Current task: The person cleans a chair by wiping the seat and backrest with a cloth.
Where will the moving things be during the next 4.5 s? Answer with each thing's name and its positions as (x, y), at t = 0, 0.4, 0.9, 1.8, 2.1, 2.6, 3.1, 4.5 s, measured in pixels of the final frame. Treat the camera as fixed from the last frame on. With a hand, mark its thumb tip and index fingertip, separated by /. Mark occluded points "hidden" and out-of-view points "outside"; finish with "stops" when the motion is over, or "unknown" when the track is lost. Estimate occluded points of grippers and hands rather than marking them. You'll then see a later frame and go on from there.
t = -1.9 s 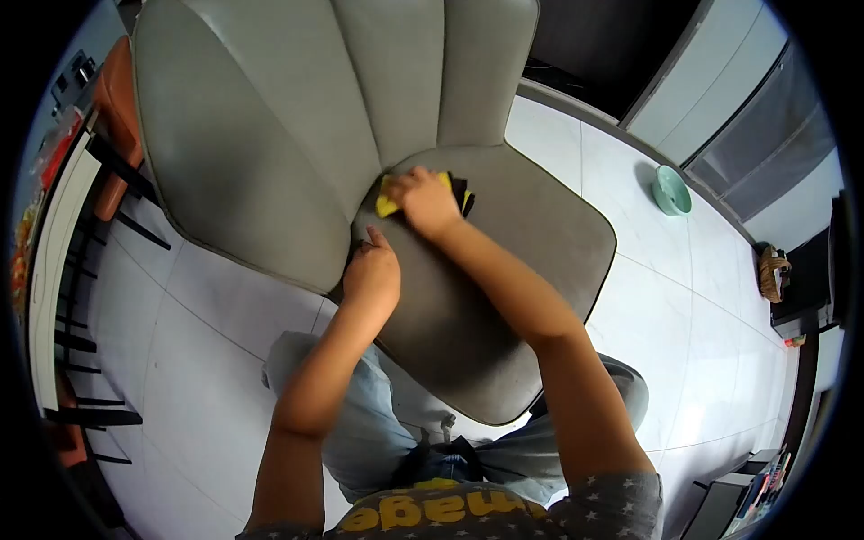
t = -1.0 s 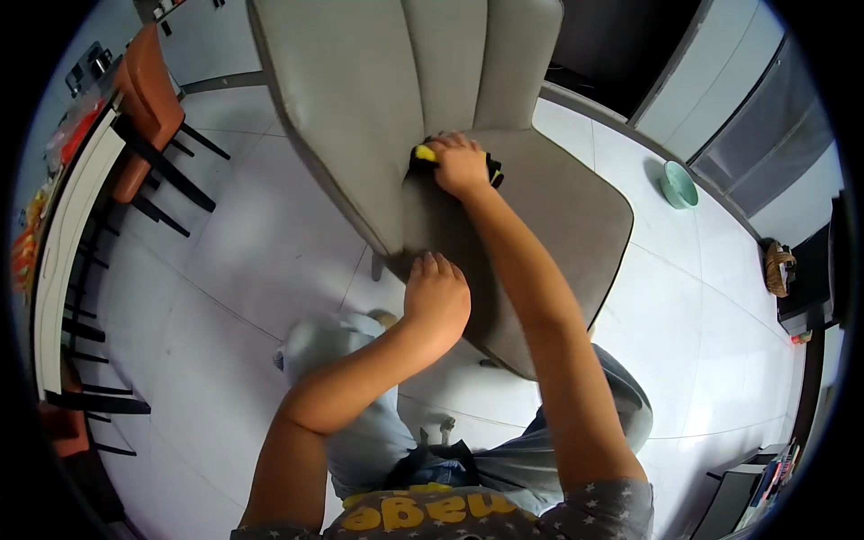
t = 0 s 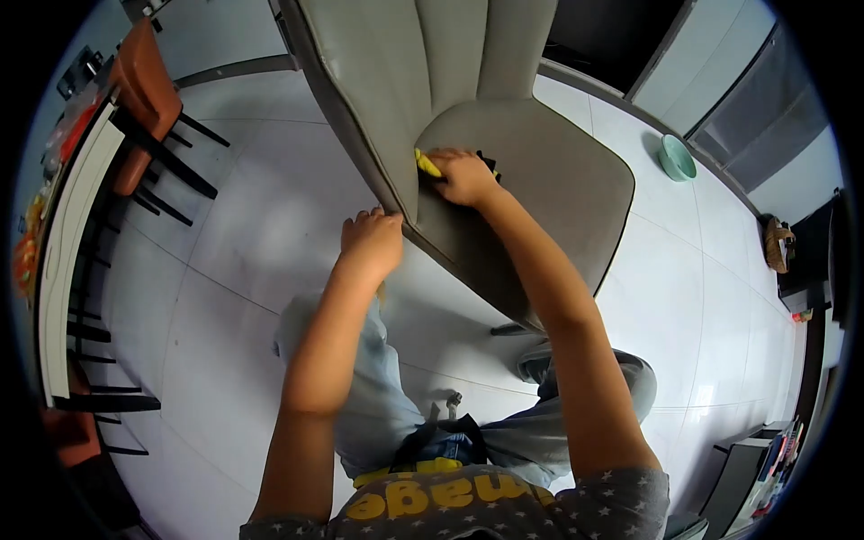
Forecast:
yellow cloth with black trim: (439, 165) (501, 296) (540, 308) (619, 159) (610, 163) (550, 250) (594, 132) (511, 305)
left hand: (391, 231)/(388, 228) (397, 248)/(400, 236) (485, 269)/(500, 250) (484, 276)/(505, 260) (478, 263)/(498, 253) (472, 242)/(469, 201) (477, 251)/(472, 205) (405, 244)/(398, 239)
right hand: (437, 185)/(424, 157) (509, 324)/(482, 298) (536, 321)/(525, 295) (620, 160)/(615, 141) (611, 172)/(609, 152) (545, 259)/(525, 240) (588, 132)/(579, 116) (492, 336)/(477, 321)

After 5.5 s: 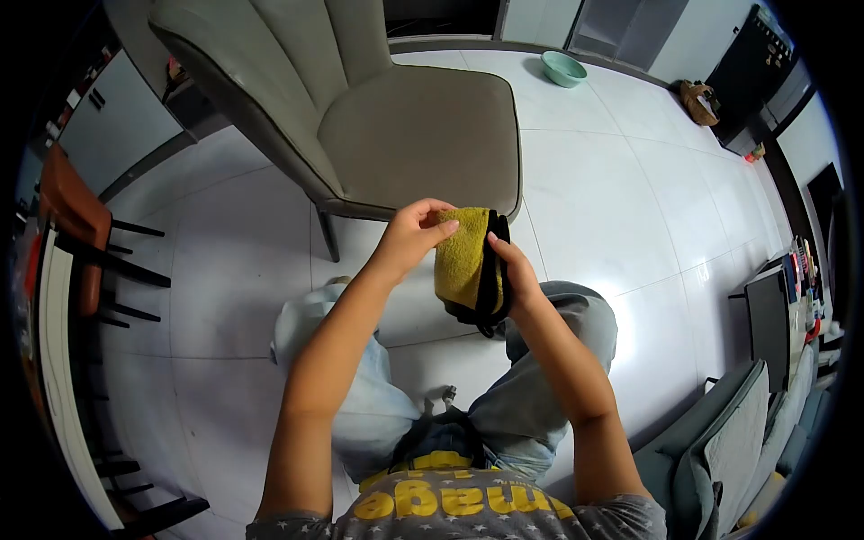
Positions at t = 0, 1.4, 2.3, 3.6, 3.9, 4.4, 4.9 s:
yellow cloth with black trim: (471, 265) (473, 250) (447, 245) (443, 271) (450, 246) (429, 245) (455, 240)
left hand: (457, 227)/(459, 214) (445, 247)/(439, 238) (404, 224)/(408, 221) (406, 226)/(414, 232) (446, 241)/(441, 234) (417, 233)/(411, 218) (363, 209)/(361, 203)
right hand: (489, 233)/(472, 233) (509, 235)/(503, 243) (498, 224)/(485, 227) (496, 240)/(503, 241) (456, 237)/(469, 234) (467, 253)/(461, 233) (449, 251)/(470, 203)

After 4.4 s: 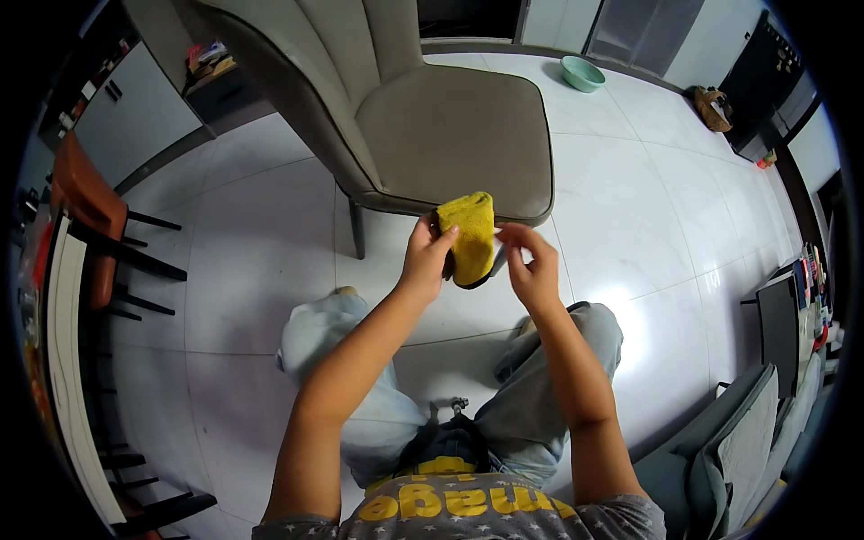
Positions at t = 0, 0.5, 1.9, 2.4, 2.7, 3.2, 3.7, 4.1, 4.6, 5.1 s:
yellow cloth with black trim: (467, 239) (492, 235) (537, 207) (500, 185) (530, 164) (456, 74) (498, 41) outside outside outside
grey-green leather chair: (391, 101) (391, 101) (416, 98) (409, 86) (395, 90) (322, 99) (329, 89) stops
left hand: (457, 226)/(449, 212) (403, 201)/(400, 195) (238, 136)/(241, 127) (231, 37)/(257, 25) (205, 113)/(231, 91) (238, 174)/(178, 141) (181, 60)/(168, 56) (142, 12)/outside outside outside
right hand: (505, 247)/(500, 227) (486, 245)/(506, 199) (543, 200)/(565, 172) (492, 182)/(539, 143) (518, 114)/(526, 99) (449, 72)/(481, 49) (470, 66)/(528, 3) unknown

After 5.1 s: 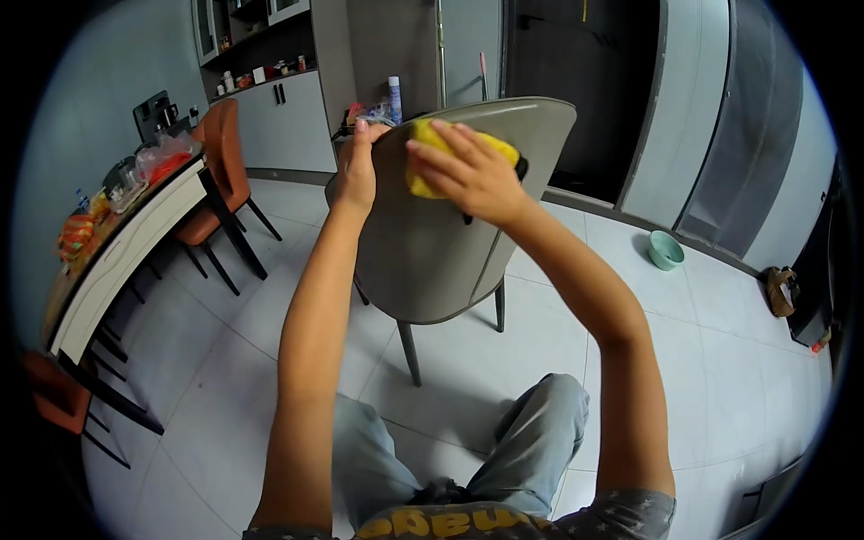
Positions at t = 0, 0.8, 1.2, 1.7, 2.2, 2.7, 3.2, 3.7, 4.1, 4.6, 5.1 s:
yellow cloth with black trim: (456, 161) (450, 168) (462, 213) (460, 234) (452, 247) (434, 214) (436, 190) (432, 213) (438, 254) (477, 117) (453, 248)
left hand: (355, 121)/(394, 136) (361, 125)/(393, 134) (366, 125)/(395, 136) (366, 124)/(388, 129) (364, 124)/(387, 130) (362, 123)/(388, 133) (366, 124)/(385, 130) (368, 125)/(385, 129) (369, 125)/(387, 133) (365, 124)/(381, 130) (378, 128)/(382, 148)
right hand: (441, 182)/(422, 162) (424, 189)/(407, 176) (441, 225)/(426, 212) (440, 237)/(427, 219) (436, 247)/(424, 230) (418, 221)/(406, 201) (415, 190)/(407, 167) (428, 216)/(416, 191) (432, 251)/(425, 233) (476, 117)/(475, 90) (448, 251)/(438, 235)

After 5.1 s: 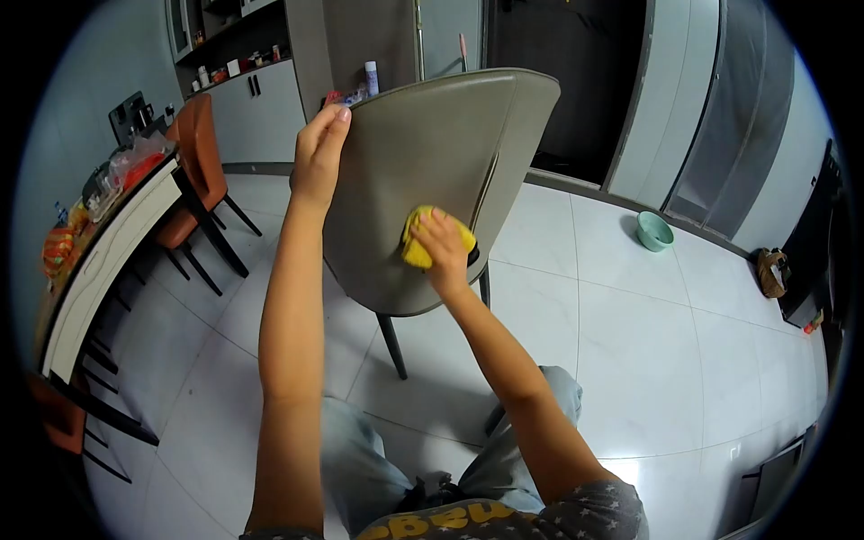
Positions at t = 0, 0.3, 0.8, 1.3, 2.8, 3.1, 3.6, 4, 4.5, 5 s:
yellow cloth with black trim: (435, 239) (466, 215) (453, 213) (456, 195) (402, 291) (443, 286) (449, 294) (430, 297) (452, 296) (435, 304)
grey-green leather chair: (419, 189) (420, 191) (419, 185) (413, 186) (387, 200) stops
left hand: (342, 111)/(348, 132) (341, 105)/(346, 131) (341, 107)/(347, 129) (345, 109)/(352, 127) (328, 250)/(319, 221) (391, 282)/(391, 257) (433, 312)/(428, 301) (440, 307)/(436, 297) (447, 343)/(451, 338) (420, 297)/(416, 289)
right hand: (429, 242)/(418, 226) (463, 224)/(462, 203) (447, 216)/(444, 198) (446, 196)/(454, 172) (409, 302)/(395, 286) (443, 278)/(443, 244) (467, 278)/(443, 278) (445, 290)/(435, 291) (487, 278)/(460, 273) (457, 283)/(448, 277)

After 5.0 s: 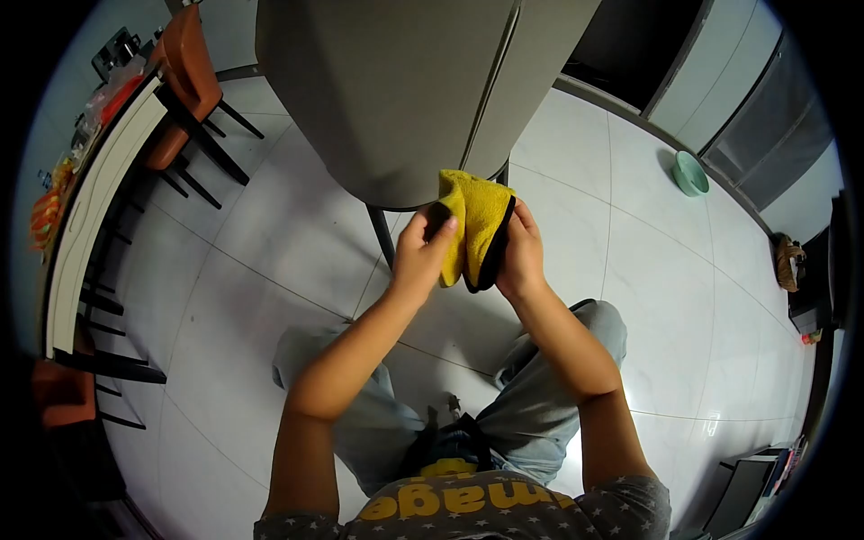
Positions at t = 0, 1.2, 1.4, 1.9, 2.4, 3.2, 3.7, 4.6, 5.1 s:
yellow cloth with black trim: (473, 229) (453, 194) (449, 201) (425, 262) (448, 287) (452, 256) (446, 252) outside (425, 157)
left hand: (454, 219)/(447, 206) (331, 185)/(334, 177) (308, 175)/(311, 167) (422, 210)/(435, 208) (450, 231)/(458, 231) (408, 241)/(421, 229) (434, 219)/(442, 225) (385, 149)/(301, 114) (371, 158)/(315, 111)
right hand: (505, 203)/(493, 194) (578, 178)/(575, 167) (615, 228)/(614, 220) (448, 288)/(450, 272) (449, 263)/(461, 230) (483, 237)/(480, 223) (453, 246)/(463, 225) (481, 12)/outside (409, 166)/(401, 147)

